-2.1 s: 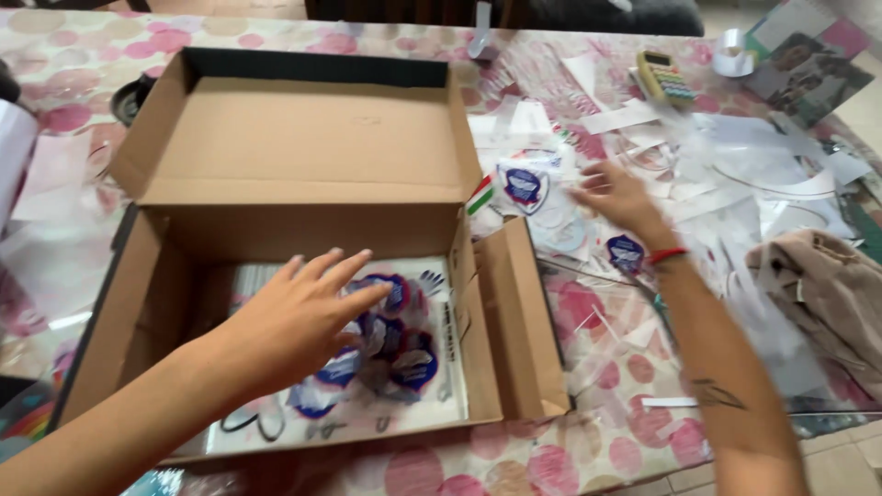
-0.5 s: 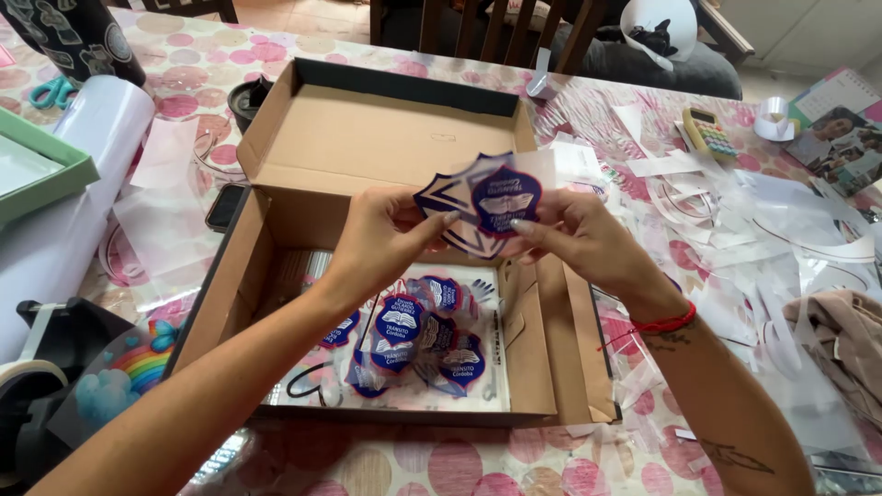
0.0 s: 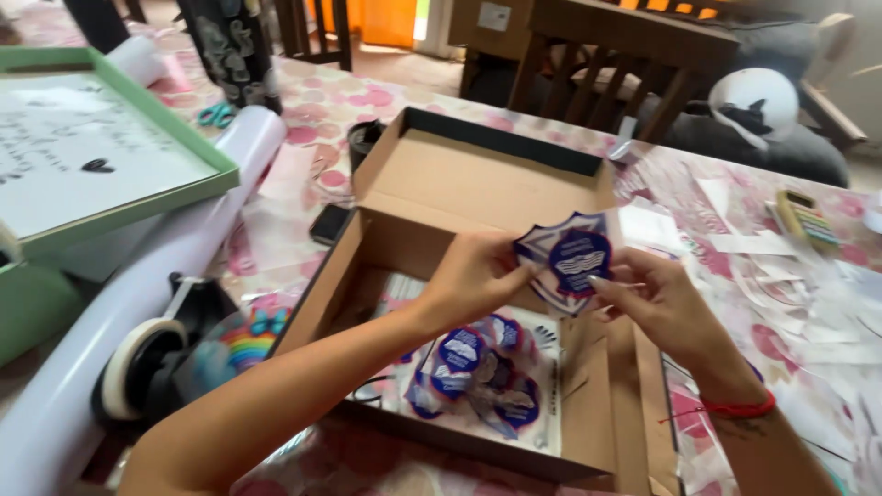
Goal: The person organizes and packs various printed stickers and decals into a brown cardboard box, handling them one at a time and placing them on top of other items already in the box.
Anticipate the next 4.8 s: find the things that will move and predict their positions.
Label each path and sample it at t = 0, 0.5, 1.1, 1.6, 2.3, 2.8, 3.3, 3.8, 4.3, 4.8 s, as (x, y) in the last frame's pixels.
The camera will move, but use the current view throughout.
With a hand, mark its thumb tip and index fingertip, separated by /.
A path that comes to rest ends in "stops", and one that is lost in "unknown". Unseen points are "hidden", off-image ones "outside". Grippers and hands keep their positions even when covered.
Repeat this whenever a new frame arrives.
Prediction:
blue shield stickers bunch: (568, 260) (567, 263) (563, 270) (556, 272) (530, 280) (525, 298) (502, 339) (511, 334) stops
red round logo sticker: hidden hidden hidden hidden hidden hidden hidden hidden (718, 308) (511, 347)
blue gear logo sticker: hidden hidden hidden hidden hidden hidden hidden (636, 277) (766, 252) (624, 280)
left hand: (546, 268)/(535, 268) (547, 268)/(552, 268) (544, 277)/(550, 266) (539, 276)/(542, 263) (523, 286)/(525, 273) (515, 300)/(510, 297) (494, 342)/(480, 329) (503, 307)/(486, 297) (538, 308)/(534, 296) (497, 329)/(503, 323)
right hand: (593, 283)/(588, 265) (591, 290)/(584, 276) (588, 305)/(580, 294) (622, 279)/(615, 267) (770, 281)/(737, 280) unknown

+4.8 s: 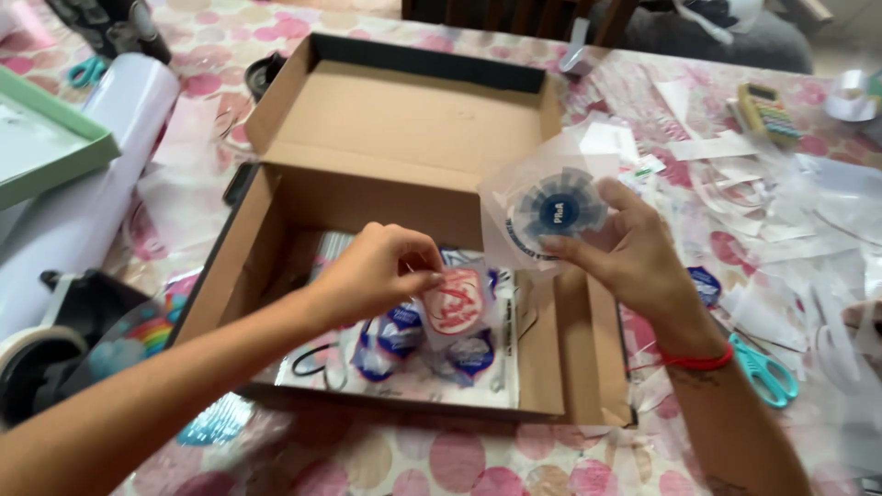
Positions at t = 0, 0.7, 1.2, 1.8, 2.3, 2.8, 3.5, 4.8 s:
red round logo sticker: (453, 300) (410, 364) stops
blue gear logo sticker: (557, 214) (471, 237) (455, 318) (455, 353) stops
white lettering decal: hidden (425, 264) (369, 271) (375, 306) (380, 336) (380, 336) (380, 336) hidden
blue gear logo sticker: hidden hidden hidden hidden hidden (665, 199) (423, 237) (393, 269)
blue shield sticker: hidden hidden hidden hidden hidden (714, 159) (508, 278) (451, 303)
blue shield sticker: hidden hidden hidden hidden hidden hidden (630, 226) (684, 212)
left hand: (436, 282)/(442, 276) (412, 251)/(414, 250) (331, 255)/(330, 264) (396, 320)/(392, 294) (423, 315)/(422, 302) (472, 302)/(463, 283) (368, 245)/(386, 234) (383, 315)/(437, 302)
right hand: (530, 236)/(536, 226) (511, 231)/(513, 231) (481, 294)/(475, 293) (665, 179)/(673, 167) (612, 217)/(619, 201) (711, 195)/(719, 185) (556, 274)/(534, 266) (663, 232)/(687, 203)

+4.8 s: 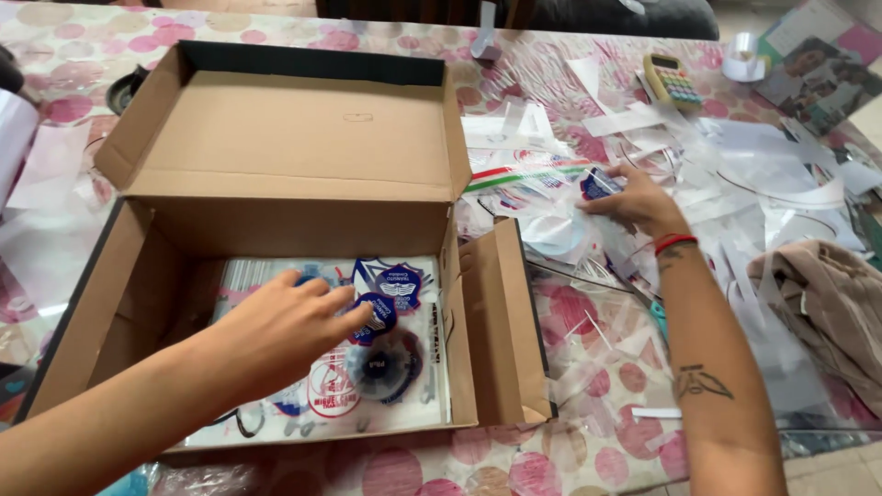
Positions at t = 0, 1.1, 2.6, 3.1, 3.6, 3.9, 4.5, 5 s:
blue shield sticker: (599, 186) (387, 346) (410, 307) stops
round blue CAB sticker: hidden hidden (564, 217) (715, 212) (539, 215) (390, 350) (389, 365) (389, 365)
black SubliFam logo decal: hidden hidden hidden hidden (379, 239) (304, 329) (309, 363) (309, 363)
left hand: (300, 338)/(357, 315) (298, 356)/(296, 366) (328, 379)/(392, 354) (432, 334)/(471, 286) (375, 254)/(361, 264) (282, 329)/(273, 326) (288, 297)/(258, 290) (298, 264)/(277, 246)
right hand: (584, 208)/(604, 176) (420, 386)/(387, 319) (559, 227)/(607, 180) (699, 230)/(748, 152) (564, 193)/(571, 191) (393, 331)/(363, 309) (565, 138)/(574, 126) (515, 153)/(570, 132)

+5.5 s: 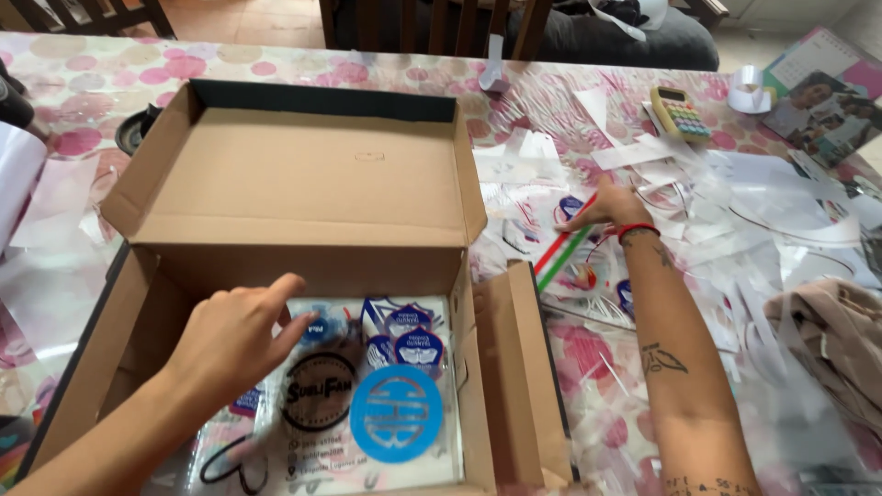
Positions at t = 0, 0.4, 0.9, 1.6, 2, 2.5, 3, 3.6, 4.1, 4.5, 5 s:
red white green stripe decal: (565, 245) (619, 228) (520, 366) (297, 355) (338, 341) stops
blue shield and red logo sticker pair: hidden (616, 182) (461, 236) (116, 327) (229, 346) (344, 402) stops
blue shield and sun decal pair: hidden hidden hidden hidden hidden hidden hidden (482, 329) (351, 311) (372, 312) (351, 345)
blue and red school crest decal: hidden hidden hidden hidden hidden hidden hidden hidden (325, 262) (324, 260) (192, 213)
left hand: (301, 319)/(297, 292) (305, 313)/(303, 285) (425, 294)/(429, 274) (96, 364)/(21, 407) (202, 387)/(187, 359) (236, 374)/(243, 290) (317, 326)/(310, 256) (350, 273)/(399, 335) (358, 312)/(335, 298) (334, 289)/(329, 274) (175, 236)/(166, 226)
right hand: (561, 229)/(601, 181) (631, 203)/(641, 190) (540, 255)/(541, 211) (253, 349)/(231, 326) (225, 349)/(210, 279) (421, 281)/(397, 242) (534, 256)/(558, 216) (491, 278)/(484, 272) (386, 288)/(420, 203) (390, 286)/(396, 238) (380, 303)/(381, 284)

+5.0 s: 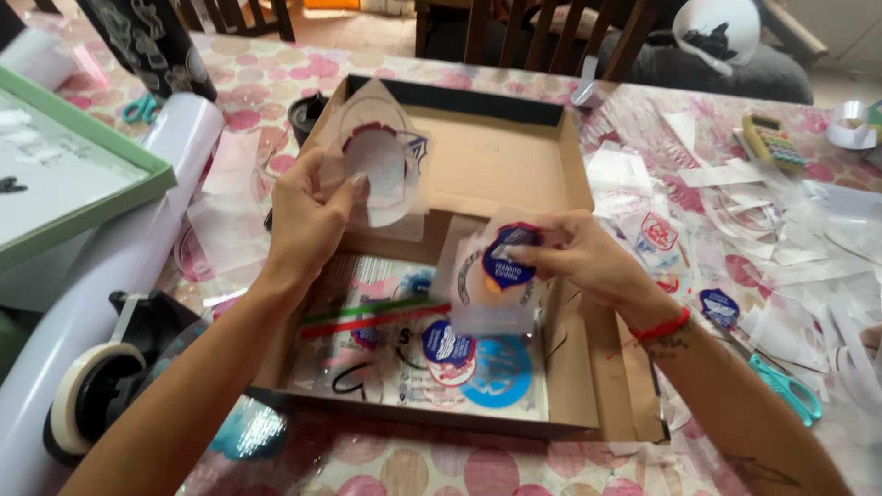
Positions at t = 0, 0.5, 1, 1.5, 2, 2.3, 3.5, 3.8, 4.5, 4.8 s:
blue shield and sun decal pair: (500, 271) (499, 280) (473, 334) (473, 334) (473, 334) (473, 334) hidden hidden hidden hidden
blue and red school crest decal: (375, 163) (393, 182) (420, 212) (439, 261) (438, 316) (415, 345) (402, 346) stops
white-backed shield sticker: (382, 179) (397, 194) (438, 256) (488, 307) (498, 348) (480, 385) stops
red emblem sticker: (659, 231) (659, 231) (659, 231) (659, 231) (659, 231) (659, 231) (490, 262) (454, 342) (428, 329) (428, 329)
blue gear logo stickers bunch: hidden hidden hidden hidden hidden hidden (656, 245) (656, 245) (670, 239) (722, 245)
left hand: (357, 179)/(354, 171) (371, 200)/(360, 196) (428, 251)/(412, 217) (422, 260)/(420, 257) (416, 305)/(408, 289) (404, 320)/(409, 293) (480, 279)/(458, 289) (439, 325)/(418, 317) (434, 306)/(432, 268) (438, 307)/(439, 275)
right hand: (503, 257)/(504, 243) (502, 269)/(490, 256) (457, 259)/(468, 204) (495, 299)/(491, 284) (500, 323)/(492, 308) (648, 225)/(644, 202) (527, 261)/(523, 255) (619, 191)/(629, 169) (665, 241)/(706, 226) (717, 250)/(730, 235)

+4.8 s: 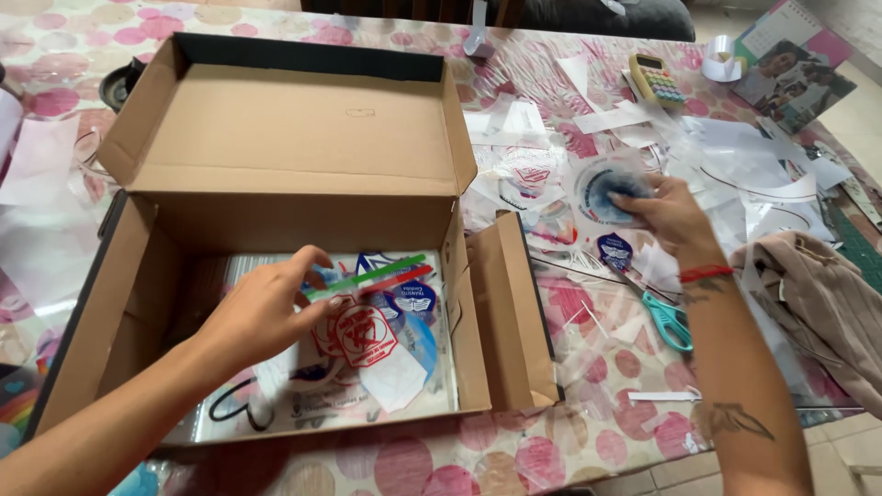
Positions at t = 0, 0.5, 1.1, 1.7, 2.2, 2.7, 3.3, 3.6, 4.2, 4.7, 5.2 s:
blue gear logo stickers bunch: (612, 194) (385, 328) (363, 312) (363, 312) (363, 312) (363, 312) (363, 312) (363, 312) hidden hidden hidden
red logo stickers bunch: (531, 179) (531, 179) (531, 179) (527, 167) (524, 159) (528, 154) (536, 163) (538, 162) (359, 334) stops
left hand: (326, 308)/(324, 270) (301, 205)/(288, 189) (308, 224)/(295, 200) (307, 235)/(296, 204) (304, 236)/(292, 197) (295, 232)/(280, 197) (302, 242)/(296, 202) (288, 229)/(274, 193) (277, 228)/(265, 190) (311, 260)/(311, 220) (310, 263)/(312, 221)
right hand: (608, 200)/(619, 182) (376, 328)/(368, 296) (553, 161)/(579, 163) (509, 157)/(561, 151) (519, 159)/(543, 167) (543, 145)/(557, 156) (539, 159)/(563, 161) (549, 155)/(539, 135) (416, 243)/(395, 207) (557, 161)/(574, 157) (499, 182)/(534, 158)

